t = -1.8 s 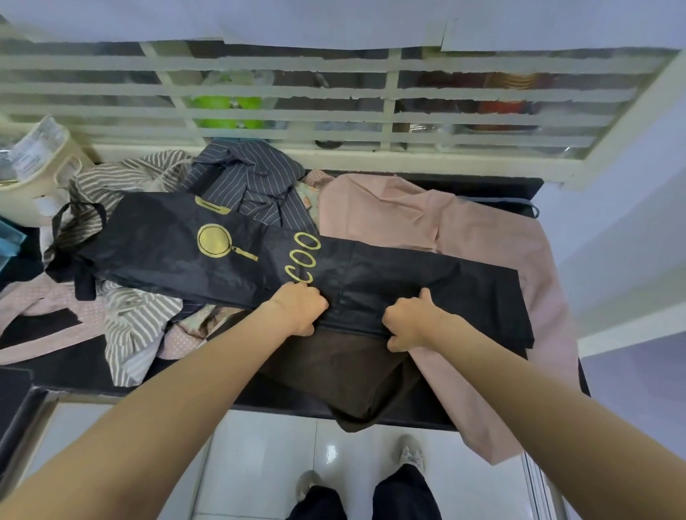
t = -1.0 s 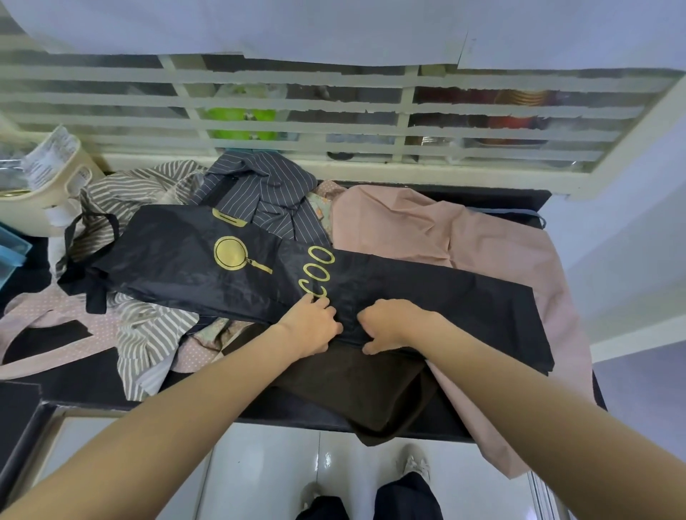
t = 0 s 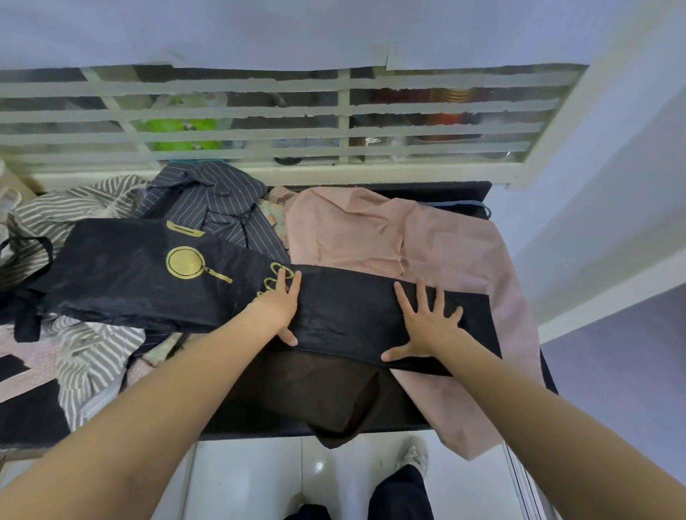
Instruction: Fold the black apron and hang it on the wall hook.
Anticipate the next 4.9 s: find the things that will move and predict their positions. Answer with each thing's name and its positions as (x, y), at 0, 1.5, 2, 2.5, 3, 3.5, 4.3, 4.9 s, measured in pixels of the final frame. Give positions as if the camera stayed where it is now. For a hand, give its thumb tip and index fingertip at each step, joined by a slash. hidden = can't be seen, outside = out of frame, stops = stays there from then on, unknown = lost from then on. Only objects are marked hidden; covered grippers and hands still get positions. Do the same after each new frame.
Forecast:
black apron with yellow print: (268, 287) (298, 299) (290, 303) (289, 301) (285, 297) (270, 289) (279, 298) (280, 295)
left hand: (293, 339)/(297, 267) (433, 379)/(429, 375) (395, 348)/(387, 351) (384, 358)/(386, 369) (384, 372)/(382, 354) (370, 374)/(369, 377) (340, 372)/(340, 346) (292, 376)/(296, 380)
right hand: (381, 356)/(400, 280) (455, 300)/(444, 299) (426, 285)/(446, 294) (429, 291)/(408, 281) (425, 305)/(385, 303) (380, 285)/(377, 285) (402, 303)/(357, 311) (374, 319)/(345, 298)

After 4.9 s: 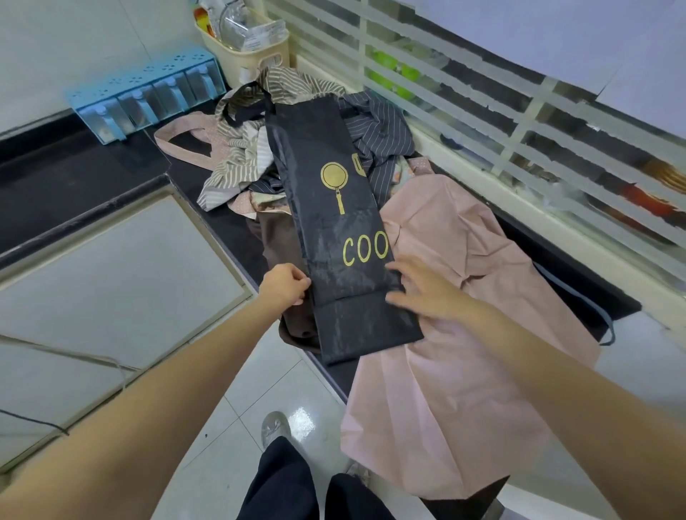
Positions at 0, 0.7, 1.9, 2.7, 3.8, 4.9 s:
black apron with yellow print: (343, 220) (337, 224) (329, 217) (329, 213) (324, 217) (316, 203)
left hand: (305, 278)/(305, 283) (310, 269)/(305, 273) (298, 327)/(323, 294) (305, 307)/(285, 273) (290, 271)/(289, 279) (286, 285)/(276, 292)
right hand: (386, 296)/(385, 266) (383, 252)/(386, 252) (375, 312)/(358, 300) (377, 270)/(384, 269) (368, 257)/(372, 262) (349, 250)/(372, 263)

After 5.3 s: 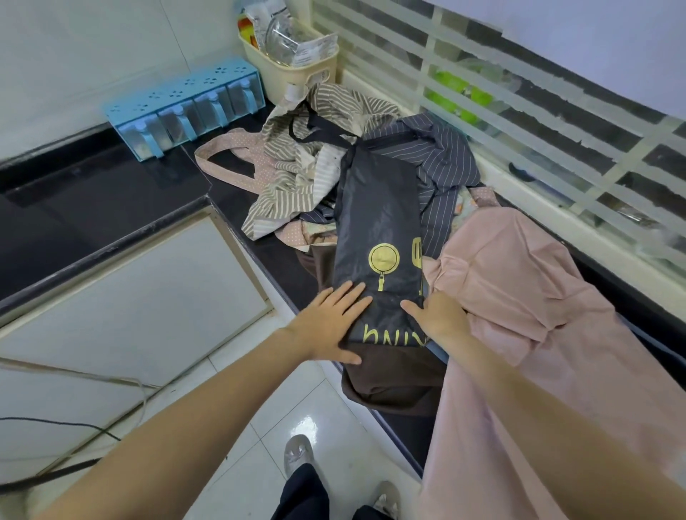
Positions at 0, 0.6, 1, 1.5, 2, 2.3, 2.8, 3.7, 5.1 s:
black apron with yellow print: (379, 247) (379, 247) (385, 281) (375, 288) (377, 287) (376, 284) (370, 280) (362, 275) (427, 247)
left hand: (363, 356)/(369, 291) (342, 318)/(349, 295) (337, 312)/(318, 310) (323, 265)/(319, 274) (344, 265)/(335, 265) (339, 267)/(328, 266) (336, 272)/(329, 256) (334, 272)/(323, 260) (382, 178)/(385, 181)
right hand: (404, 296)/(429, 318) (392, 328)/(391, 301) (401, 313)/(405, 321) (405, 281)/(421, 296) (426, 244)/(421, 245) (414, 240)/(420, 241) (356, 344)/(365, 308) (355, 268)/(362, 254) (404, 241)/(413, 243)

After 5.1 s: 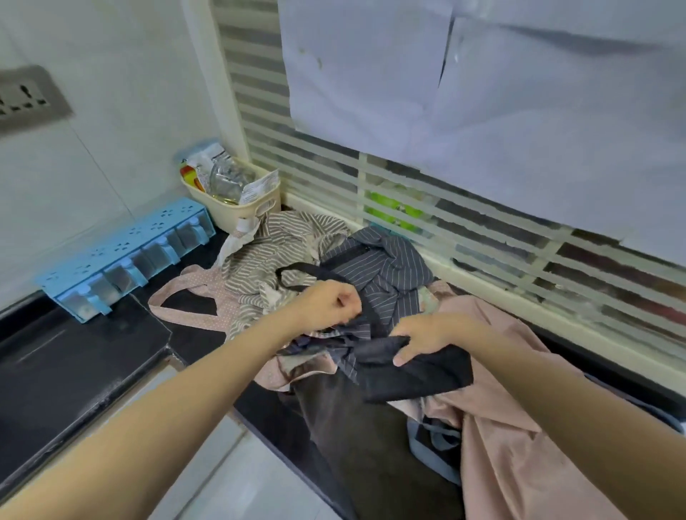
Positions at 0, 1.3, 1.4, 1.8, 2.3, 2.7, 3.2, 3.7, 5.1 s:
black apron with yellow print: (413, 367) (426, 159) (407, 168) (386, 139) (361, 45) (433, 84) (399, 47) (413, 88) outside
left hand: (355, 308)/(358, 310) (375, 189)/(393, 201) (371, 143)/(399, 153) (391, 117)/(392, 116) (359, 61)/(358, 72) (397, 65)/(407, 71) (385, 41)/(389, 42) (432, 44)/(438, 47) outside
right hand: (389, 364)/(397, 361) (435, 151)/(440, 161) (417, 164)/(426, 177) (444, 107)/(469, 88) (428, 120)/(399, 136) (531, 135)/(513, 127) (475, 50)/(470, 39) (432, 20)/(428, 69) outside

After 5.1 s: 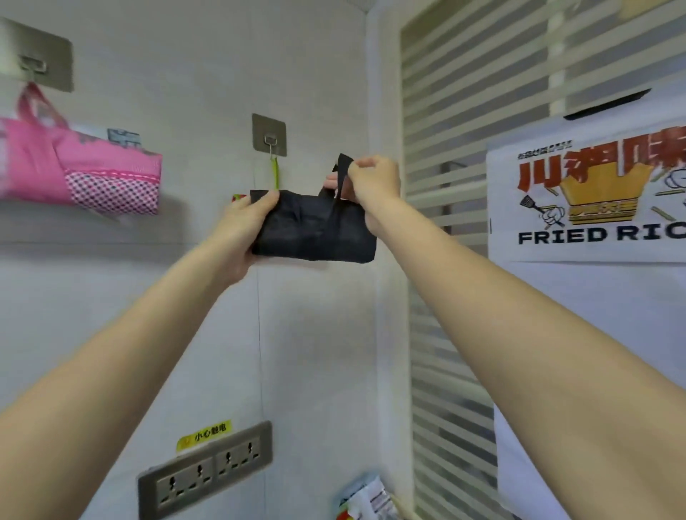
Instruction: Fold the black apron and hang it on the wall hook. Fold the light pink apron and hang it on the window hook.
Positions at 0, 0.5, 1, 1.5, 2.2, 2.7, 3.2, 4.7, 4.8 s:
black apron with yellow print: (313, 227) (270, 189) (270, 200) (263, 211) (291, 247) hidden hidden hidden hidden
left hand: (279, 189)/(286, 197) (262, 186)/(243, 165) (258, 197)/(241, 172) (250, 213)/(224, 175) (418, 389)/(421, 350) outside unknown
right hand: (355, 178)/(343, 170) (287, 151)/(281, 154) (266, 160)/(267, 146) (283, 230)/(286, 204) (442, 448)/(424, 429) outside unknown

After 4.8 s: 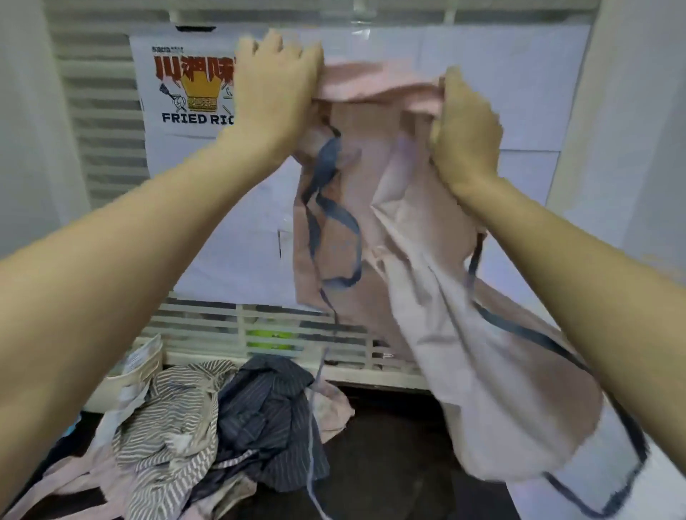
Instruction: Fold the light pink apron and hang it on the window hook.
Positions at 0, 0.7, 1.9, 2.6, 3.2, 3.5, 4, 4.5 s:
light pink apron with blue straps: (429, 279) (407, 357) (328, 361) (294, 410) (315, 428) (321, 441) (327, 472) (309, 466)
left hand: (303, 92)/(303, 76) (272, 199)/(252, 197) (208, 373)/(215, 379) (268, 446)/(291, 414) (301, 427)/(311, 401) (297, 467)/(303, 460) outside outside
right hand: (443, 130)/(430, 119) (499, 277)/(494, 277) (344, 270)/(344, 273) (330, 451)/(341, 421) (362, 432)/(374, 405) (357, 481)/(361, 460) outside/(336, 509) outside/(320, 511)

